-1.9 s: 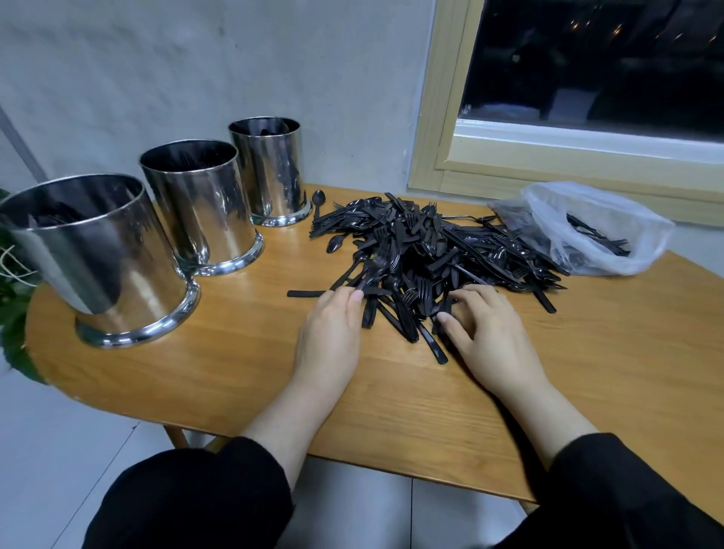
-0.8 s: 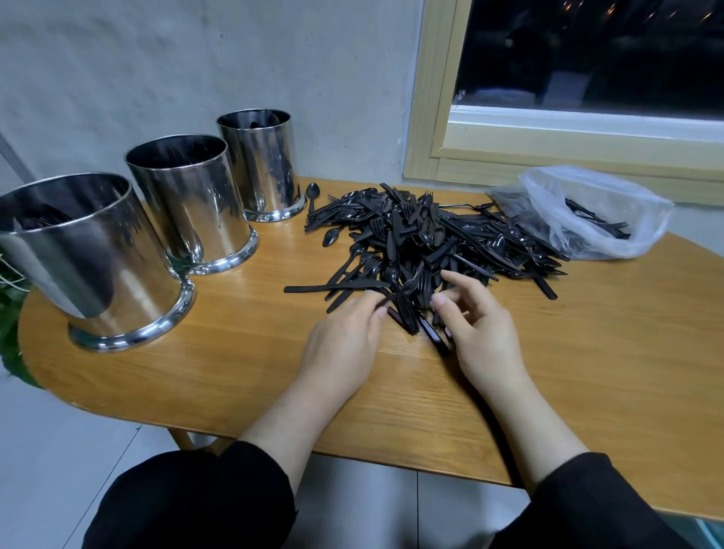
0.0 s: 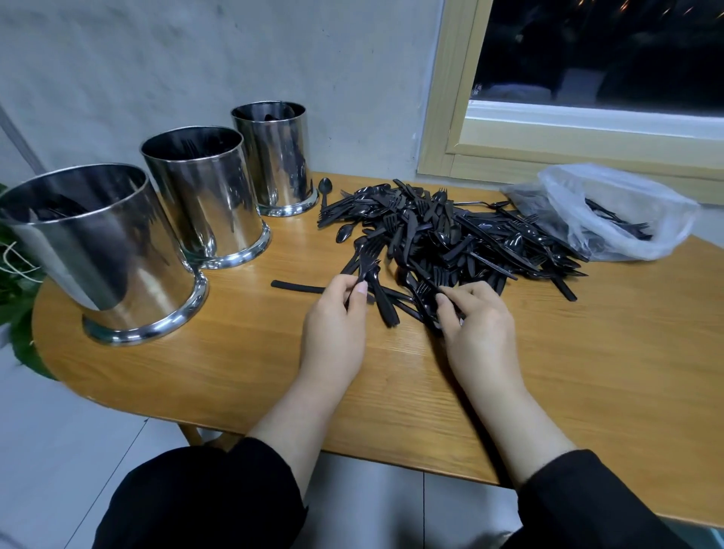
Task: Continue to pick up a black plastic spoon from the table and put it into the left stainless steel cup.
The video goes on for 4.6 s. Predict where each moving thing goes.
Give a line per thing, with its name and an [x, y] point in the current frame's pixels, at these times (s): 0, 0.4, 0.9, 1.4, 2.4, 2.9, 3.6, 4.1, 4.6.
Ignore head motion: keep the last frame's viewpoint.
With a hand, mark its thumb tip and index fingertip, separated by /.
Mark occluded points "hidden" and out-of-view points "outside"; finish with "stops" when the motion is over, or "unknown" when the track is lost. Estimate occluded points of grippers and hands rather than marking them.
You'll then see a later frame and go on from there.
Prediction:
black plastic fork: [360, 272] [347, 272] [325, 272] [325, 272] [324, 272] [331, 272] [381, 274] [374, 271] [367, 268]
black plastic spoon: hidden [367, 269] [349, 267] [356, 267] [352, 261] [359, 261] [407, 262] [404, 262] [392, 262]
black plastic spoon: hidden hidden hidden hidden hidden hidden hidden [473, 270] [411, 269]
left hand: [358, 281]/[366, 285] [371, 274]/[374, 297] [351, 278]/[364, 282] [348, 280]/[364, 284] [349, 279]/[365, 277] [359, 278]/[373, 282] [407, 276]/[415, 298] [400, 278]/[411, 290] [394, 276]/[405, 294]
right hand: [443, 299]/[440, 295] [431, 297]/[426, 277] [412, 313]/[429, 319] [399, 318]/[407, 296] [431, 307]/[426, 293] [373, 311]/[370, 292] [499, 281]/[501, 261] [492, 282]/[490, 279] [439, 288]/[436, 278]

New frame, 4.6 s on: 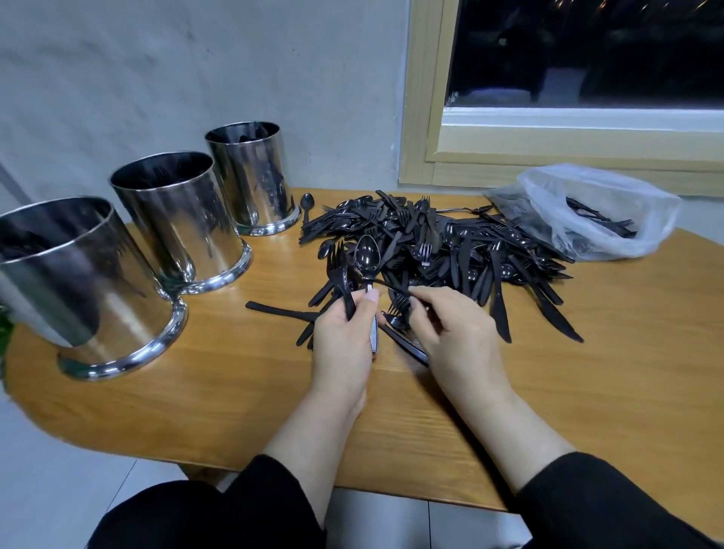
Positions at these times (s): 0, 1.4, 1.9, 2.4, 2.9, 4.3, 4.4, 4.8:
black plastic spoon: [387, 284] [367, 285] [369, 273] [376, 277] [375, 276] [376, 274] [380, 275] [387, 274]
black plastic knife: [499, 303] [499, 303] [499, 303] hidden hidden hidden hidden [507, 289]
left hand: [372, 292]/[384, 309] [367, 288]/[382, 289] [365, 295]/[382, 291] [370, 296]/[388, 300] [371, 296]/[391, 294] [369, 290]/[384, 289] [371, 290]/[388, 287] [373, 291]/[392, 288]
right hand: [417, 302]/[413, 291] [372, 329]/[375, 297] [412, 295]/[409, 291] [445, 267]/[465, 277] [452, 271]/[464, 281] [460, 293]/[458, 297] [491, 290]/[500, 283] [501, 292]/[509, 304]

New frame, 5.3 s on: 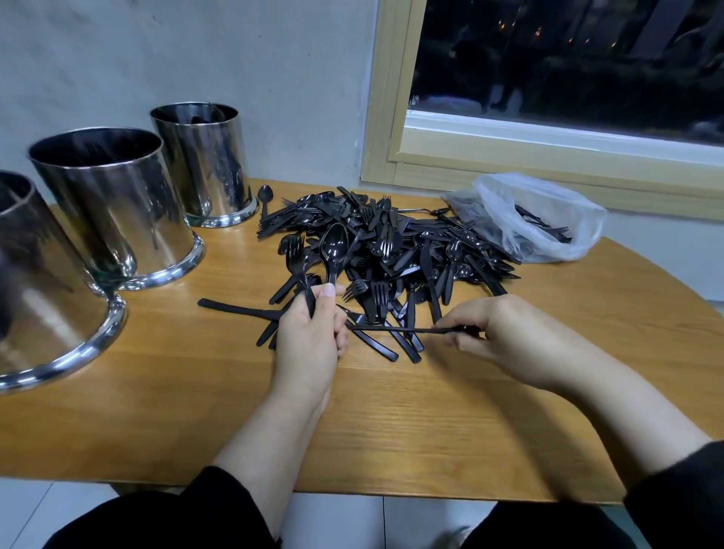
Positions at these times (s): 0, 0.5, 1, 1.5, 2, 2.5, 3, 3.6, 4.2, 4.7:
black plastic fork: [303, 281] [350, 298] [197, 294] [202, 297] [192, 296] [209, 297] [202, 297] [198, 299] [335, 313] [366, 309]
black plastic spoon: [333, 268] [376, 276] [232, 278] [235, 278] [224, 279] [243, 280] [229, 279] [230, 281] hidden hidden
black plastic spoon: [335, 268] [373, 278] [213, 280] [217, 280] [207, 281] [223, 279] [214, 278] [209, 278] hidden hidden
black plastic knife: [413, 329] [414, 321] [256, 265] [261, 262] [248, 258] [261, 274] [257, 262] [253, 256] [389, 294] [413, 276]
black plastic knife: hidden hidden [342, 322] [345, 337] [343, 313] [275, 273] [238, 256] [259, 252] [392, 293] [415, 276]
black plastic knife: [251, 311] [251, 311] [251, 311] [251, 311] [251, 311] [251, 311] [251, 311] [270, 316] [399, 303] [419, 278]
black plastic knife: [499, 306] [499, 306] [499, 306] [499, 306] [499, 306] [499, 306] [499, 306] [499, 306] [498, 293] [496, 283]
left hand: [325, 284]/[344, 288] [361, 297]/[374, 314] [226, 294]/[241, 313] [228, 298]/[247, 314] [219, 298]/[238, 314] [238, 297]/[257, 314] [238, 303]/[248, 315] [238, 304]/[246, 313] [351, 321]/[360, 321] [388, 319]/[394, 330]
right hand: [450, 337]/[434, 338] [426, 324]/[434, 324] [359, 341]/[374, 337] [373, 357]/[381, 351] [369, 345]/[363, 317] [266, 315]/[267, 319] [296, 287]/[291, 296] [291, 319]/[306, 326] [432, 292]/[427, 304] [503, 289]/[501, 293]

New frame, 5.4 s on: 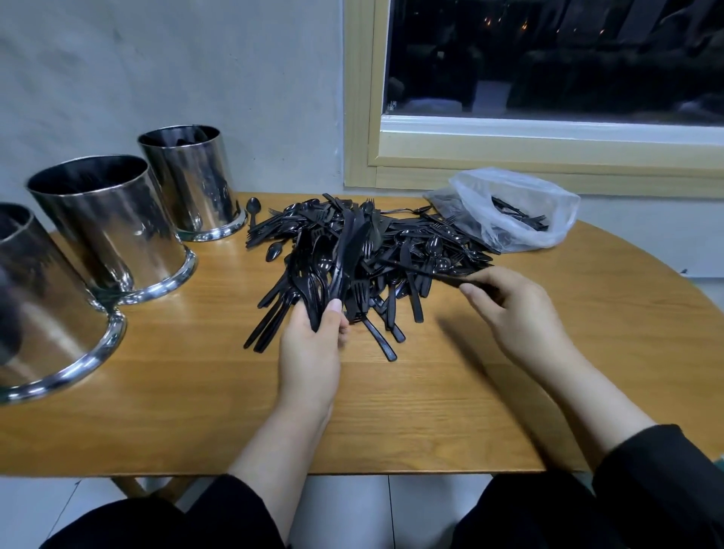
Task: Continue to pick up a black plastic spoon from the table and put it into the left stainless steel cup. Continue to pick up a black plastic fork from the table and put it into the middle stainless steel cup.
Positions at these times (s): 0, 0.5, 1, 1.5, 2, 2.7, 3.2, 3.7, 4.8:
black plastic fork: [310, 301] [344, 307] [312, 299] [307, 297] [305, 298] [322, 298] [307, 297] [30, 197] outside
black plastic spoon: hidden hidden [328, 279] [322, 275] [319, 273] [340, 270] [325, 272] [32, 143] outside
black plastic spoon: hidden hidden hidden hidden hidden [325, 266] [311, 267] outside outside
black plastic knife: [344, 258] [382, 279] [345, 257] [336, 258] [331, 256] [360, 260] [353, 268] [182, 158] hidden
black plastic knife: [350, 258] [386, 280] [349, 258] [341, 258] [335, 256] [363, 262] [356, 270] [186, 163] hidden
black plastic knife: [354, 259] [387, 282] [353, 260] [344, 259] [337, 258] [359, 265] [346, 272] [127, 158] hidden
black plastic knife: [436, 276] [397, 284] [355, 261] [347, 260] [341, 258] [373, 268] [365, 273] [210, 172] hidden
black plastic knife: hidden hidden [407, 274] [373, 265] [339, 266] [370, 268] [361, 273] [199, 172] hidden
left hand: [331, 301]/[338, 317] [360, 310]/[368, 318] [338, 301]/[343, 319] [332, 301]/[337, 310] [330, 301]/[337, 298] [345, 303]/[352, 310] [329, 299]/[342, 307] [57, 191]/[82, 228] outside
right hand: [464, 288]/[463, 287] [405, 285]/[411, 271] [411, 294]/[423, 304] [376, 307]/[380, 316] [343, 316]/[329, 313] [364, 256]/[363, 267] [349, 245]/[356, 266] [183, 111]/[196, 175] outside

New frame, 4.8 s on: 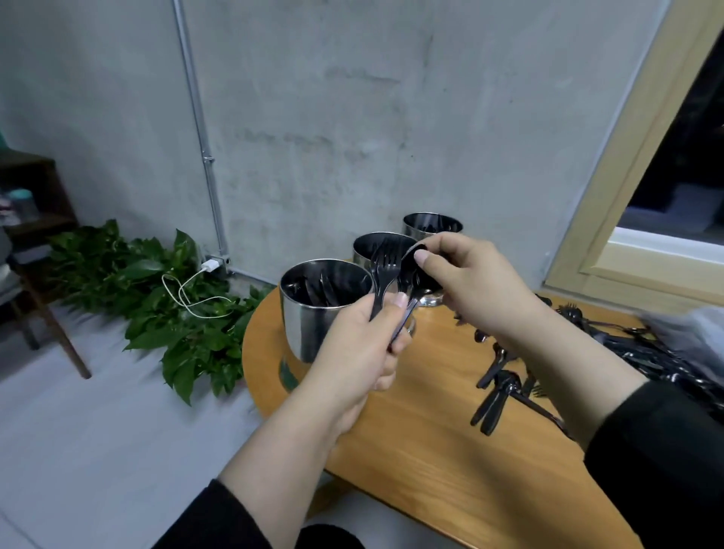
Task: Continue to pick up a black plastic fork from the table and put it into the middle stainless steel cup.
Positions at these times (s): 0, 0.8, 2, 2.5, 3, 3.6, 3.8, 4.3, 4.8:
black plastic fork: [382, 280] [471, 231] hidden hidden hidden hidden hidden hidden hidden
black plastic spoon: [412, 294] [489, 306] [447, 225] [487, 235] [450, 198] hidden hidden hidden hidden
black plastic spoon: [409, 292] [460, 288] [434, 221] [487, 235] [450, 198] hidden hidden hidden hidden
black plastic fork: hidden hidden hidden hidden hidden hidden hidden [524, 394] [492, 355]
left hand: [399, 293]/[409, 318] [459, 302]/[451, 330] [430, 236]/[449, 252] [484, 244]/[483, 260] [442, 208]/[453, 196] [527, 402]/[484, 349] [554, 409]/[516, 367] [517, 387]/[509, 390] [486, 362]/[493, 363]
right hand: [420, 250]/[412, 258] [501, 192]/[500, 190] [464, 210]/[449, 210] [490, 222]/[486, 228] [453, 185]/[454, 182] [576, 396]/[570, 390] [590, 428]/[581, 412] [590, 433]/[588, 413] [539, 393]/[544, 389]

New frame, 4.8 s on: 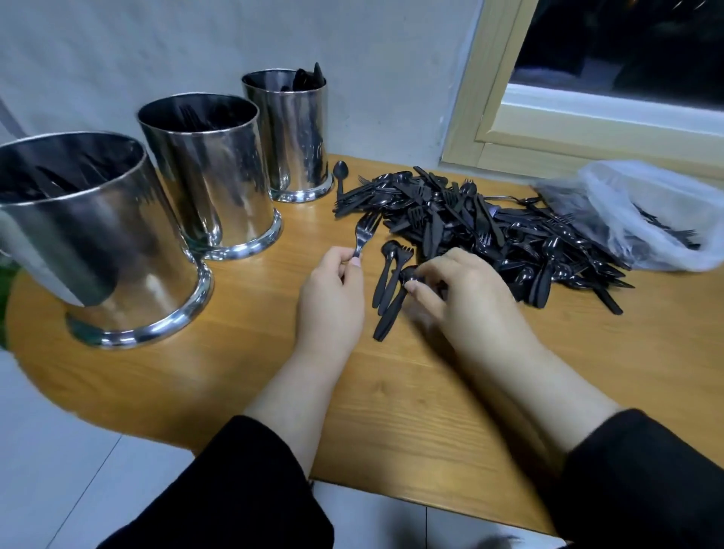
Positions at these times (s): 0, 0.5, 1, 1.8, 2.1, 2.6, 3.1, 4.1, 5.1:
black plastic fork: [360, 246] [362, 248] [359, 241] [372, 237] [370, 244] [358, 242] [343, 241] [343, 238] [320, 233]
black plastic fork: hidden hidden [406, 249] [370, 245] [372, 246] [358, 242] [343, 241] [343, 238] [320, 233]
black plastic spoon: hidden hidden hidden hidden [424, 289] [423, 263] [373, 254] [372, 245] [345, 232]
black plastic spoon: hidden hidden hidden hidden hidden [407, 284] [410, 282] [386, 251] [346, 232]
left hand: [352, 256]/[362, 256] [355, 255]/[366, 255] [352, 256]/[363, 258] [374, 253]/[388, 259] [372, 255]/[382, 268] [369, 254]/[386, 274] [359, 248]/[372, 261] [357, 252]/[370, 257] [339, 249]/[351, 252]
right hand: [411, 282]/[420, 276] [381, 259]/[402, 254] [411, 252]/[415, 260] [420, 238]/[425, 253] [424, 305]/[439, 297] [423, 264]/[425, 283] [408, 253]/[413, 253] [392, 216]/[398, 231] [385, 240]/[391, 249]

